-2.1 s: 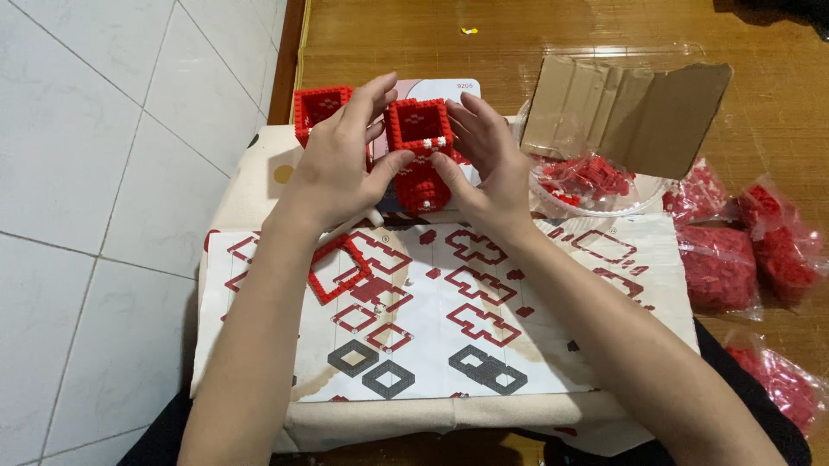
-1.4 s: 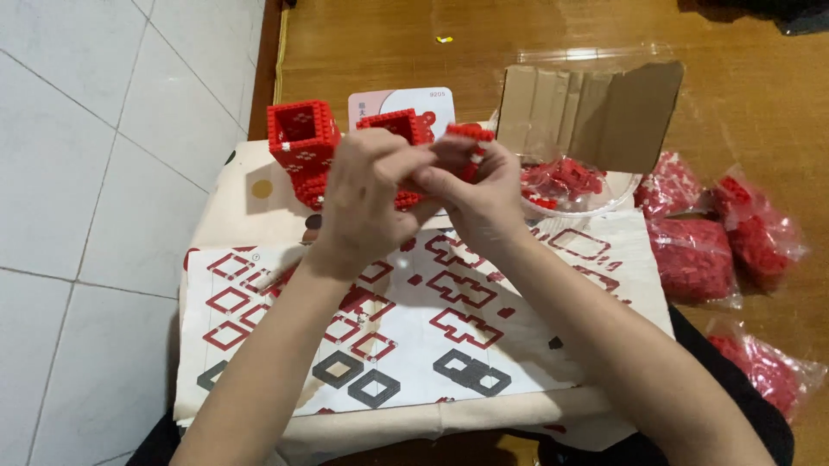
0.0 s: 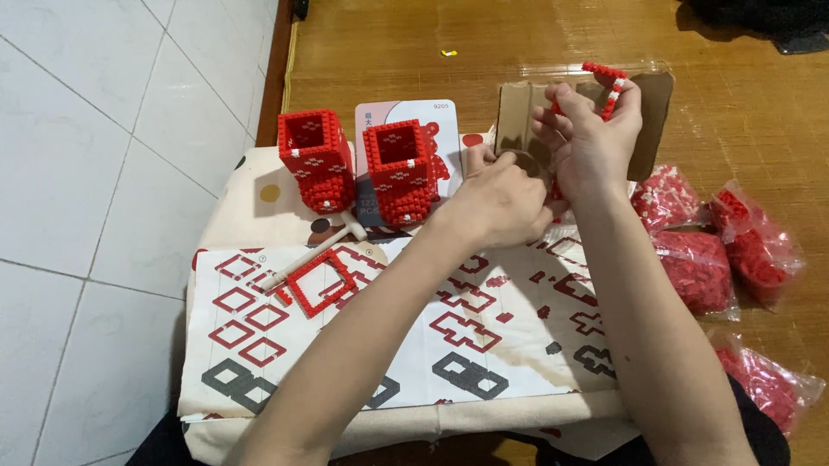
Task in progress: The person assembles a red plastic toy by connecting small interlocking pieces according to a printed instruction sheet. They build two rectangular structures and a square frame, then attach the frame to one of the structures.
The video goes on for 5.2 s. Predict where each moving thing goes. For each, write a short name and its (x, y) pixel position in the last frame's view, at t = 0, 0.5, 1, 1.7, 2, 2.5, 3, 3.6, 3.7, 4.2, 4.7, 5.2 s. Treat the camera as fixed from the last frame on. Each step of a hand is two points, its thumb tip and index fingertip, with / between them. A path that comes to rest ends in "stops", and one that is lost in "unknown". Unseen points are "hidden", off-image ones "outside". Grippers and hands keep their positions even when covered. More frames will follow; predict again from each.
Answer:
red brick frame with white studs: (596, 91) (594, 90) (570, 54) (529, 61) (529, 61) (547, 58) (527, 78) (517, 91) (521, 89) (514, 92) stops
creased cardboard sheet in clear bag: (583, 127) (572, 119) (543, 126) (520, 131) (517, 127) (527, 103) stops
left hand: (542, 209)/(518, 220) (548, 203)/(526, 213) (534, 210)/(517, 213) (495, 230)/(499, 240) (530, 213)/(509, 218) (504, 168)/(528, 156) (494, 148)/(492, 118) (472, 153)/(433, 83) (477, 154)/(439, 78) (481, 158)/(458, 87) stops
right hand: (568, 89)/(594, 80) (563, 91)/(590, 76) (555, 88)/(594, 52) (540, 100)/(571, 57) (535, 103)/(566, 50) (548, 102)/(552, 69) (534, 134)/(540, 94) (524, 149)/(540, 105) (526, 148)/(544, 104) (522, 154)/(544, 108) (515, 154)/(539, 110) (512, 156)/(539, 112)

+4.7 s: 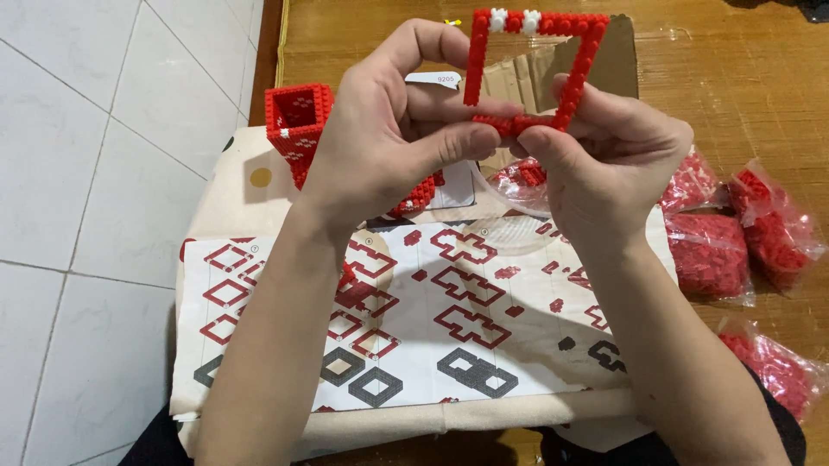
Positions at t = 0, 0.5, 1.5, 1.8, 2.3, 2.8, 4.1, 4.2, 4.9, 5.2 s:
red brick frame with white studs: (532, 71) (531, 73) (526, 77) (528, 78) (520, 77) (524, 70) (530, 56) (510, 73) (418, 254) (415, 250)
small white toy hammer: (313, 249) (313, 249) (313, 249) (313, 249) (313, 249) (313, 249) (313, 249) (313, 249) (313, 249) (329, 225)
short red brick strip: (491, 124) (489, 127) (488, 131) (488, 130) (484, 125) (484, 121) (504, 106) (496, 126) hidden hidden
left hand: (493, 144)/(475, 59) (492, 148)/(469, 64) (493, 156)/(475, 74) (493, 150)/(476, 74) (487, 142)/(477, 72) (488, 137)/(474, 67) (490, 116)/(468, 39) (486, 116)/(472, 22) (329, 233)/(329, 227) (334, 226)/(322, 223)
right hand: (533, 142)/(562, 91) (529, 145)/(563, 93) (529, 148)/(559, 95) (529, 147)/(561, 95) (523, 142)/(552, 94) (522, 141)/(551, 96) (524, 125)/(581, 57) (514, 128)/(615, 27) (402, 265)/(410, 249) (409, 276)/(418, 256)

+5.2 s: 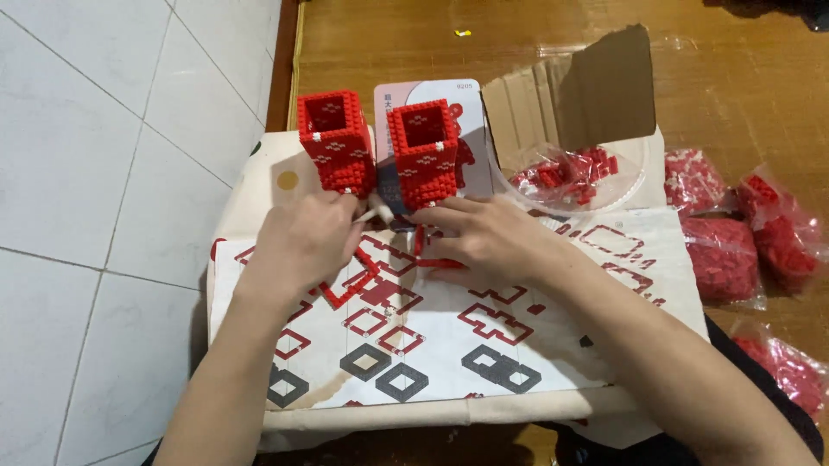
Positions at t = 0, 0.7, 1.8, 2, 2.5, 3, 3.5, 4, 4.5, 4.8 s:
small white toy hammer: (367, 216) (438, 248) (440, 258) (428, 242) (410, 232) (410, 227) (404, 215) (414, 222) stops
left hand: (358, 224)/(346, 221) (418, 261)/(431, 247) (417, 266)/(436, 249) (405, 251)/(426, 232) (393, 235)/(401, 226) (392, 230)/(397, 223) (389, 223)/(402, 215) (397, 226)/(407, 218) stops
right hand: (432, 271)/(441, 251) (463, 267)/(464, 254) (459, 266)/(461, 254) (459, 266)/(451, 257) (467, 266)/(446, 268) (470, 264)/(446, 268) (468, 271)/(446, 271) (463, 270)/(455, 251) (464, 266)/(452, 252) (463, 266)/(448, 254)

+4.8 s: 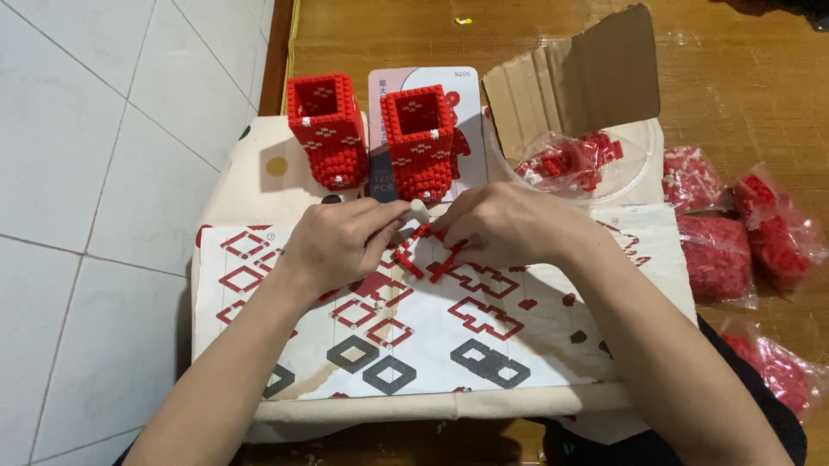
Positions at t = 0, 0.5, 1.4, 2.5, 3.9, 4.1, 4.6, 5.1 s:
small white toy hammer: (413, 210) (414, 212) (443, 258) (442, 256) (431, 261) stops
left hand: (396, 217)/(406, 207) (397, 218)/(407, 209) (415, 260)/(435, 252) (412, 258)/(431, 251) (407, 261)/(423, 258) (405, 263)/(421, 260) (406, 261)/(426, 256) (407, 260)/(430, 252)

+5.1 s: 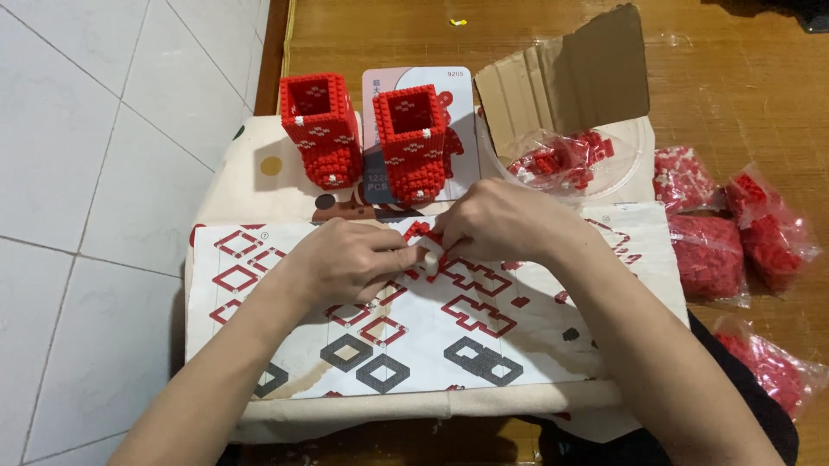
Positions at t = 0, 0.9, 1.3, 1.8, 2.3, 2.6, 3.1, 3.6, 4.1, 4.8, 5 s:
red brick frame with white studs: (422, 249) (422, 252) (426, 251) (437, 259) (437, 259) (437, 259) hidden hidden hidden hidden hidden
small white toy hammer: (427, 260) (427, 254) (427, 254) (429, 254) (345, 228) stops
creased cardboard sheet in clear bag: (563, 82) (563, 82) (563, 82) (561, 90) (565, 98) (585, 96) (578, 98) (573, 98) (573, 97) (569, 90) (569, 98)
left hand: (402, 259)/(425, 250) (402, 258)/(417, 251) (404, 258)/(418, 251) (401, 259)/(419, 243) (448, 218)/(461, 190) (569, 32)/outside (577, 38)/(582, 51) (571, 39)/(579, 42) (563, 62)/(578, 41) (548, 58)/(577, 50) (564, 71)/(572, 51)
right hand: (459, 256)/(447, 251) (458, 259)/(452, 252) (463, 256)/(454, 251) (618, 34)/(634, 2) (616, 38)/(617, 20) (620, 34)/(617, 18) (628, 50)/(613, 30) (613, 41)/(597, 21) (610, 42)/(612, 21) (611, 30)/(618, 8) (605, 41)/(609, 21)

